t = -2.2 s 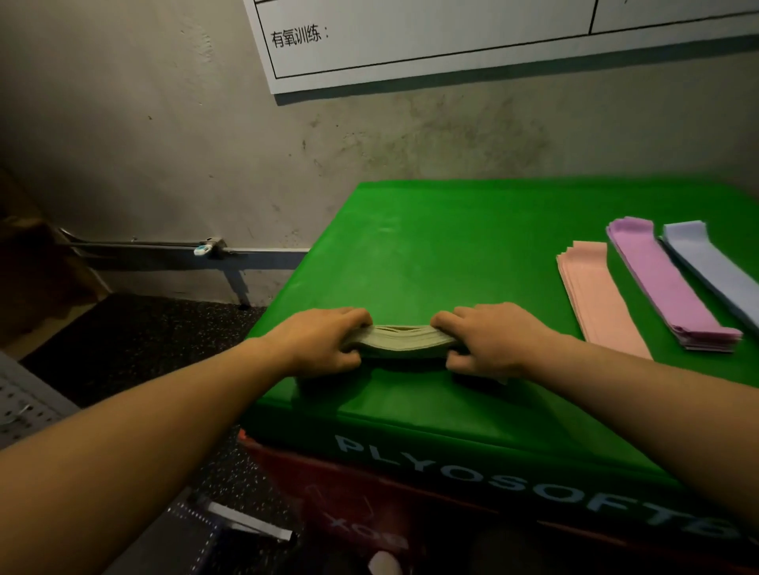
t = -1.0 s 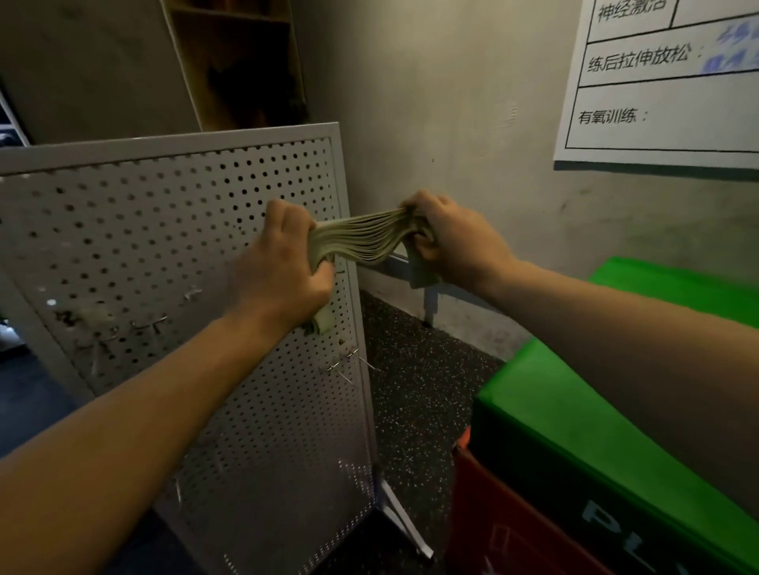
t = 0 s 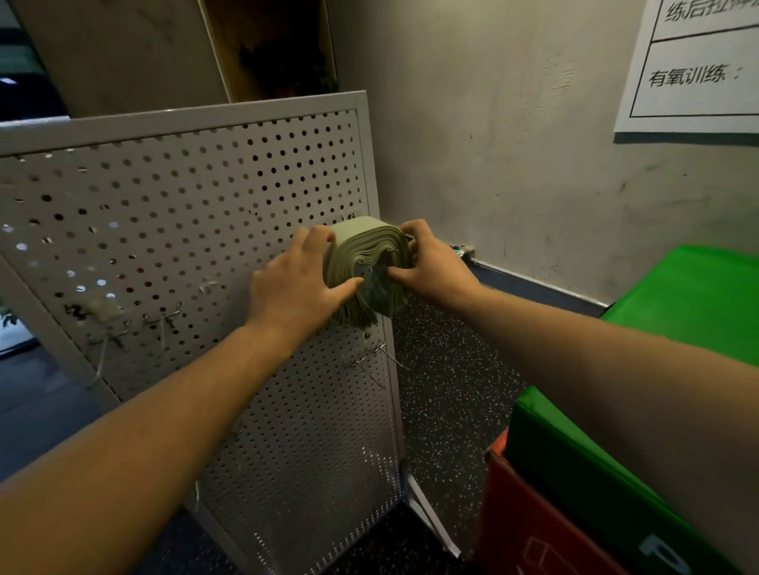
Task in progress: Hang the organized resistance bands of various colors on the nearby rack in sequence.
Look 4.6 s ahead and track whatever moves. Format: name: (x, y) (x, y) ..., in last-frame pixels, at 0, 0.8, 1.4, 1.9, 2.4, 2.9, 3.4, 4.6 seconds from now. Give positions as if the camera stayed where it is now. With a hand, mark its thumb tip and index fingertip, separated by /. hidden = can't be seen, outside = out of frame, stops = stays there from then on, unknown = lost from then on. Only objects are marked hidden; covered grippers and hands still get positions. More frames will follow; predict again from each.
left hand: (362, 275)/(328, 237) (617, 285)/(606, 253) outside outside outside outside unknown
right hand: (383, 266)/(395, 230) (694, 348)/(676, 334) unknown

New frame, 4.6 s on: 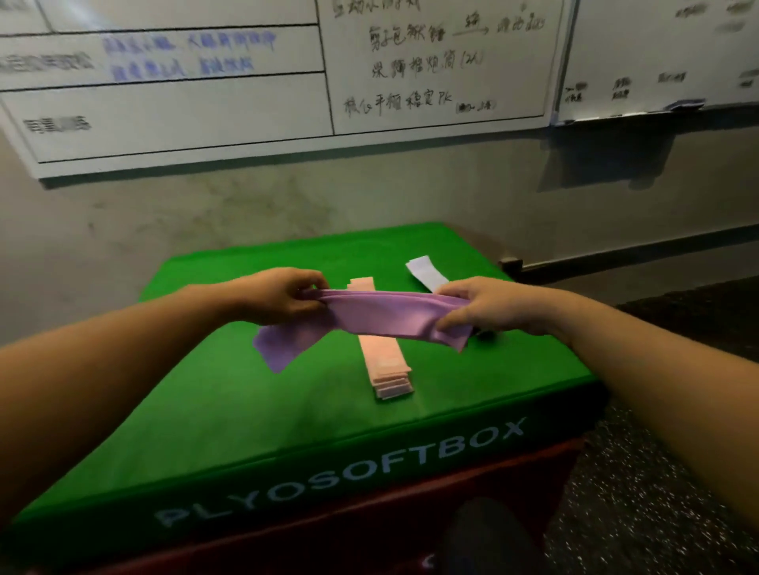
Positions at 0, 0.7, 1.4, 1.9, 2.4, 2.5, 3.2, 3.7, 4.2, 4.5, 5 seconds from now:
stack of purple resistance bands: (374, 313) (223, 377) (211, 383) (212, 380) (178, 382) (138, 394) hidden hidden hidden hidden hidden
left hand: (323, 308)/(326, 304) (177, 385)/(173, 381) (154, 409)/(173, 392) (149, 406)/(175, 378) (117, 407)/(110, 406) (69, 424)/(57, 424) unknown
right hand: (439, 330)/(427, 315) (286, 365)/(279, 362) (278, 366)/(283, 363) (263, 369)/(271, 360) (246, 362)/(246, 363) (216, 368)/(216, 369) unknown

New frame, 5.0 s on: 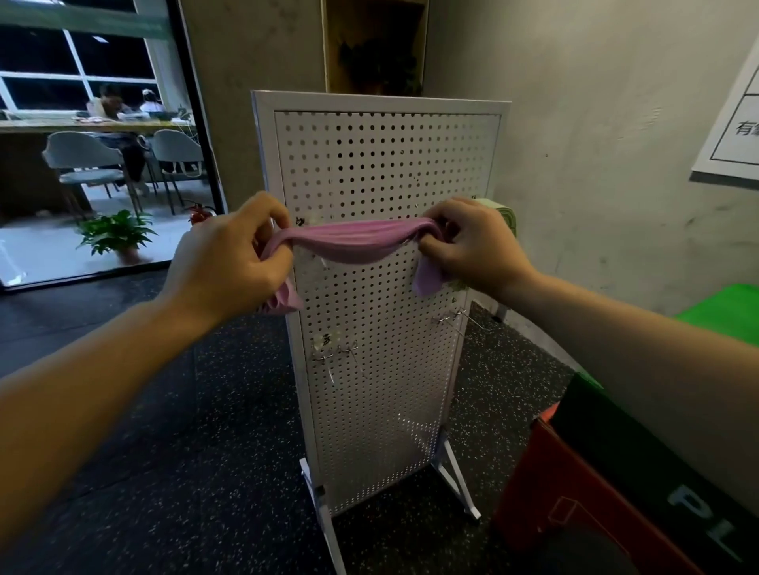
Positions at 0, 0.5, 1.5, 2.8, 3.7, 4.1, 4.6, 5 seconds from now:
stack of purple resistance bands: (353, 239) (332, 249) (329, 276) stops
left hand: (285, 239)/(284, 231) (280, 262)/(271, 252) (523, 335)/(478, 336) outside outside outside outside outside
right hand: (418, 238)/(417, 226) (383, 242)/(379, 231) (567, 326)/(575, 333) outside outside outside outside outside

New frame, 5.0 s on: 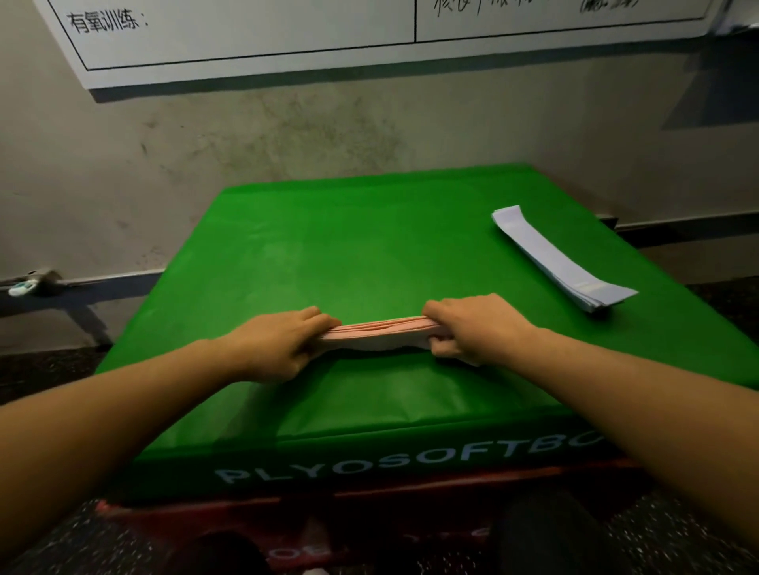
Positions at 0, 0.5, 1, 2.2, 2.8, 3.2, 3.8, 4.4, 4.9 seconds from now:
stack of peach-pink resistance bands: (377, 333) (382, 333) (366, 333) outside outside outside outside stops
left hand: (319, 351)/(342, 325) (332, 342)/(333, 322) (305, 342)/(302, 332) outside outside outside outside (442, 246)/(454, 239) (544, 236)/(561, 230)
right hand: (426, 338)/(430, 320) (433, 338)/(434, 323) (422, 328)/(420, 321) outside outside outside (58, 430)/(45, 395) (562, 248)/(554, 238) (577, 275)/(600, 282)

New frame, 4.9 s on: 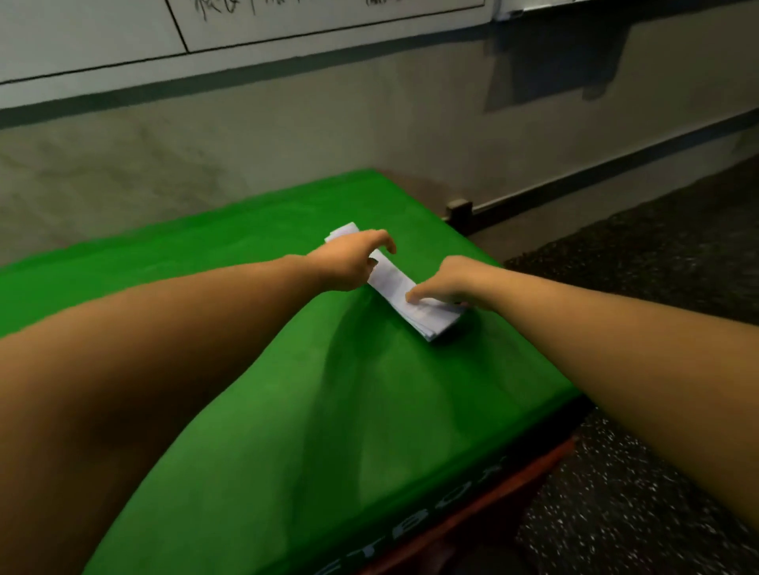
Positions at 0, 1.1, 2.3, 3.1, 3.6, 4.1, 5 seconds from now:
stack of light blue resistance bands: (395, 286) (341, 323) (204, 420) outside hidden hidden hidden
left hand: (371, 257)/(388, 246) (294, 319)/(305, 295) (148, 448)/(160, 416) unknown
right hand: (409, 298)/(438, 295) (372, 335)/(366, 310) (272, 407)/(270, 376) outside unknown

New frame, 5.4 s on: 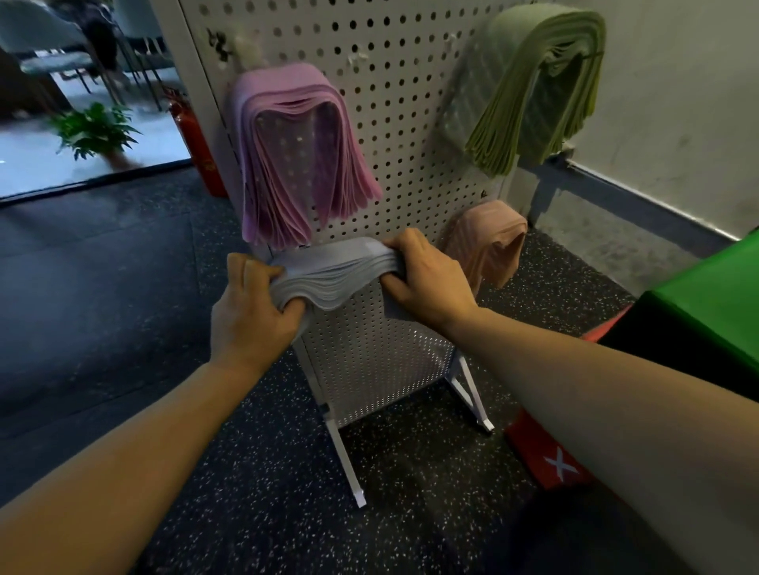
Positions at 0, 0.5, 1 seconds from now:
left hand: (300, 295)/(273, 270) (310, 313)/(280, 294) (322, 314)/(285, 303)
right hand: (380, 271)/(389, 249) (357, 309)/(368, 274) (348, 318)/(364, 267)

